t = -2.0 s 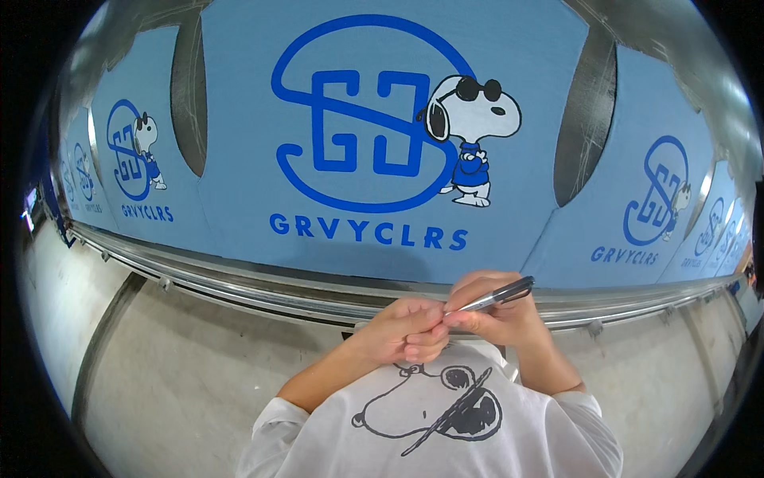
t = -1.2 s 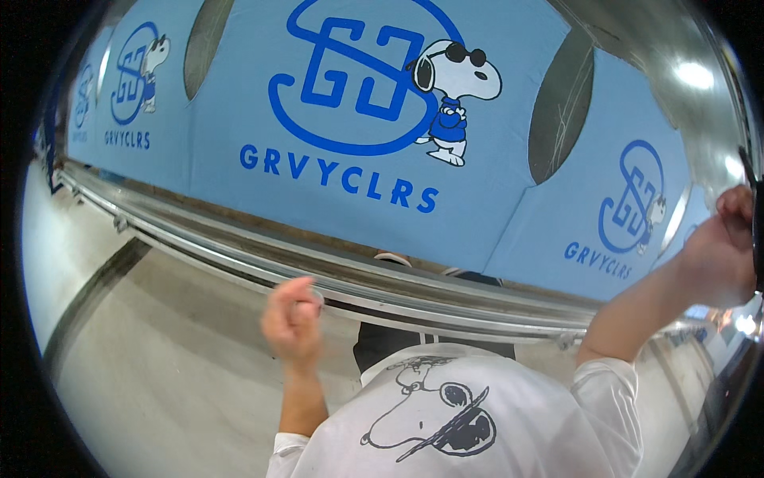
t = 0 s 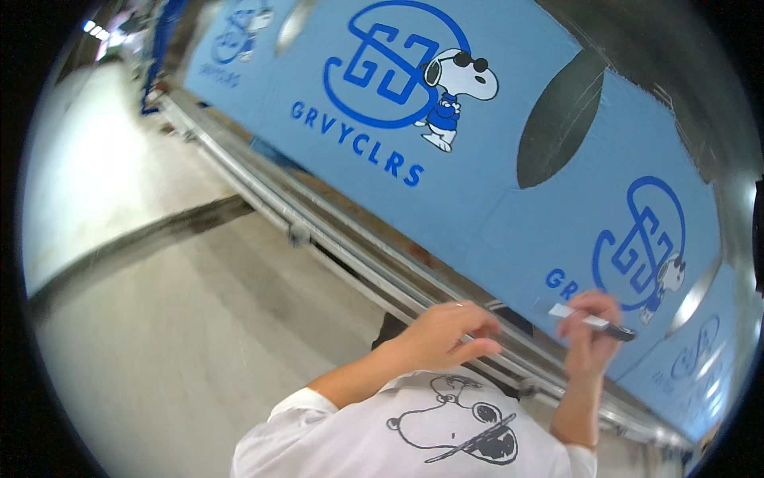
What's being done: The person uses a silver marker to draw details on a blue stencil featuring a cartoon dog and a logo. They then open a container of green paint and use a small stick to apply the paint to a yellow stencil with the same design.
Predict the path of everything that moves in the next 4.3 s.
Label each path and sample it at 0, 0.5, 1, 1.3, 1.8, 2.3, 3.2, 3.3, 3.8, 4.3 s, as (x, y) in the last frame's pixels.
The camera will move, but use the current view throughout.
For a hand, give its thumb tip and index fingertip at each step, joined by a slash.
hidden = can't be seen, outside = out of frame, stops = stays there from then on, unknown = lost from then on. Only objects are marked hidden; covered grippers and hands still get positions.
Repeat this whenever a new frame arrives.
silver and black marker: (592, 321) (618, 192) (422, 222) (426, 201) (461, 151) (444, 117) stops
black marker cap: hidden hidden (361, 202) (326, 192) (287, 180) (261, 172) hidden hidden hidden hidden
left hand: (496, 352)/(491, 327) (268, 215)/(281, 212) (365, 219)/(369, 198) (360, 191)/(342, 226) (256, 162)/(260, 180) (260, 164)/(261, 176) unknown
right hand: (576, 312)/(576, 306) (599, 157)/(605, 159) (383, 212)/(397, 200) (387, 196)/(392, 190) (447, 141)/(467, 133) (438, 105)/(445, 90) (437, 100)/(445, 86) stops

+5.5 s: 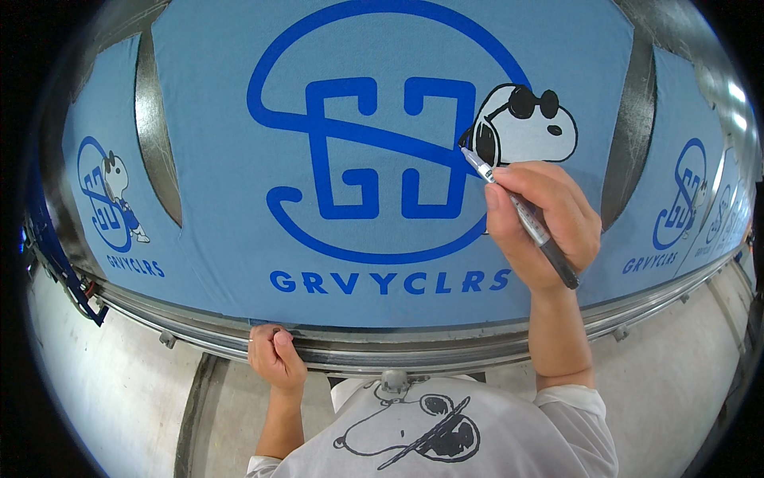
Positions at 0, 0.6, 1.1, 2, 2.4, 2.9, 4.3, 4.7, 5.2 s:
silver and black marker: (521, 215) (551, 219) (545, 218) (533, 215) (533, 208) (535, 210) (504, 238) (585, 222) (577, 246)
right hand: (486, 188)/(500, 173) (510, 192)/(528, 177) unknown

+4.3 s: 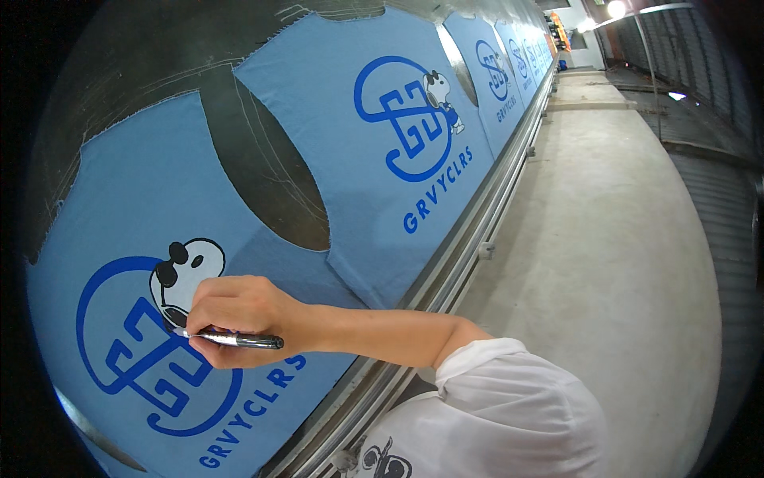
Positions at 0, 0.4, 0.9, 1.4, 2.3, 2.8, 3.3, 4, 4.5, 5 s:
silver and black marker: (230, 338) (239, 288) (270, 295) (279, 309) (273, 308) (275, 309) (278, 310) (283, 305) (272, 294) (273, 292)
right hand: (198, 346)/(197, 338) (217, 293)/(219, 285) (244, 301)/(246, 284) (252, 307)/(252, 301) (245, 307)/(245, 301) (247, 309)/(247, 303) (249, 310)/(249, 305) (256, 305)/(256, 300) (243, 294)/(246, 284) (243, 292)/(248, 280)

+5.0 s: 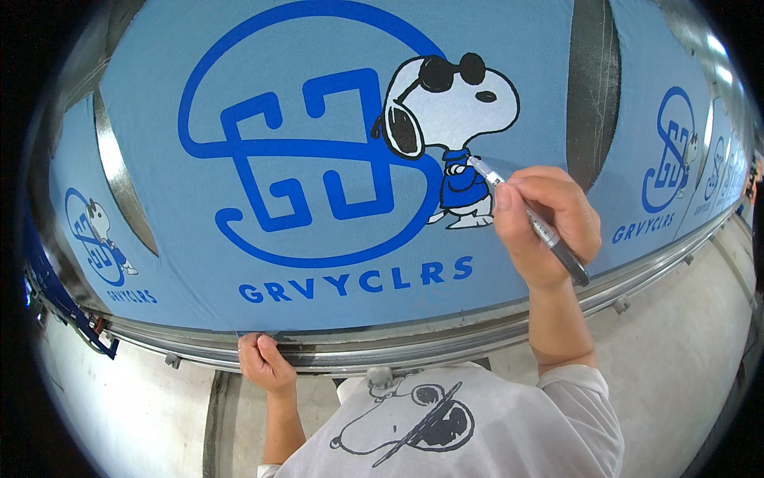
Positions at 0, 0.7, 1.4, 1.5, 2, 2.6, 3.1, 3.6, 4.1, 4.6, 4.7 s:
silver and black marker: (529, 219) (529, 220) (526, 222) (525, 222) (531, 221) (531, 223) (531, 222) (534, 220) (572, 204) (589, 209) (567, 219)
right hand: (491, 190)/(513, 186) (490, 192)/(513, 187) (487, 193)/(509, 189) (490, 193)/(512, 191) (493, 191)/(516, 192) (493, 193)/(515, 194) (492, 192)/(515, 192) (495, 193)/(517, 191) (564, 181)/(560, 187) (574, 180)/(573, 183) (538, 190)/(547, 187)

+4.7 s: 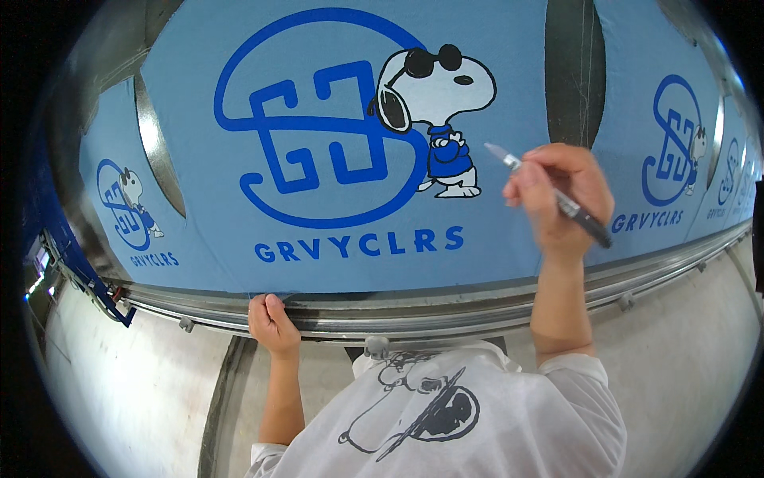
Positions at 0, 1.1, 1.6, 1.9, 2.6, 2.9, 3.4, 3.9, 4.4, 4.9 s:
silver and black marker: (550, 194) (521, 198) (524, 200) (524, 201) (524, 204) (521, 205) (562, 183) (522, 209) (484, 215) (473, 217)
left hand: (268, 296)/(276, 302) (265, 300)/(273, 303) (266, 299)/(273, 304) (265, 299)/(273, 304) (265, 299)/(273, 304) (266, 300)/(272, 304) (267, 300)/(274, 304) (278, 305)/(283, 307) (226, 302)/(231, 306) (225, 301)/(230, 306)
right hand: (521, 165)/(530, 162) (490, 169)/(501, 168) (492, 173)/(503, 171) (493, 173)/(502, 174) (493, 176)/(501, 176) (489, 176)/(498, 177) (552, 160)/(548, 167) (496, 179)/(506, 167) (469, 179)/(480, 179) (453, 180)/(468, 179)

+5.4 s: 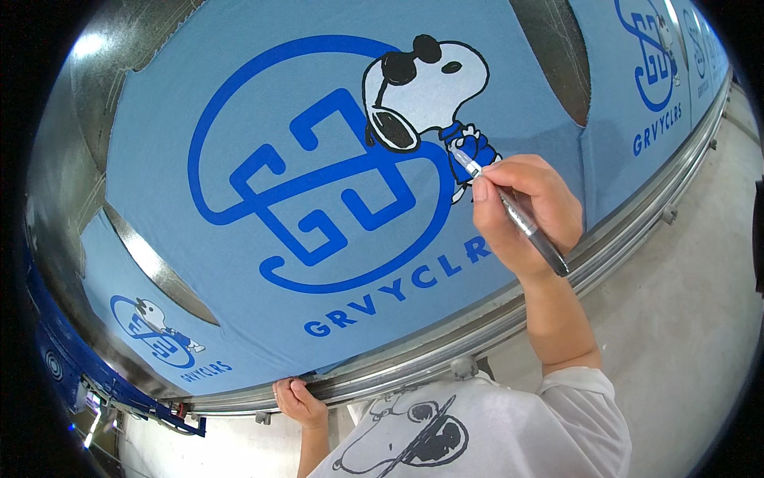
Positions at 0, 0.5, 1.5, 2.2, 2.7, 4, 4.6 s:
silver and black marker: (511, 208) (516, 206) (528, 196) (536, 201) (513, 212) (228, 350) (215, 344)
left hand: (293, 382)/(297, 383) (295, 382)/(299, 383) (298, 381)/(302, 382) (295, 375)/(297, 374) (306, 371)/(301, 367) (224, 389)/(230, 388) (225, 388)/(231, 388)
right hand: (475, 178)/(491, 171) (480, 175)/(495, 167) (489, 167)/(506, 157) (495, 172)/(510, 164) (465, 192)/(475, 195) (220, 333)/(209, 334) (209, 332)/(201, 325)

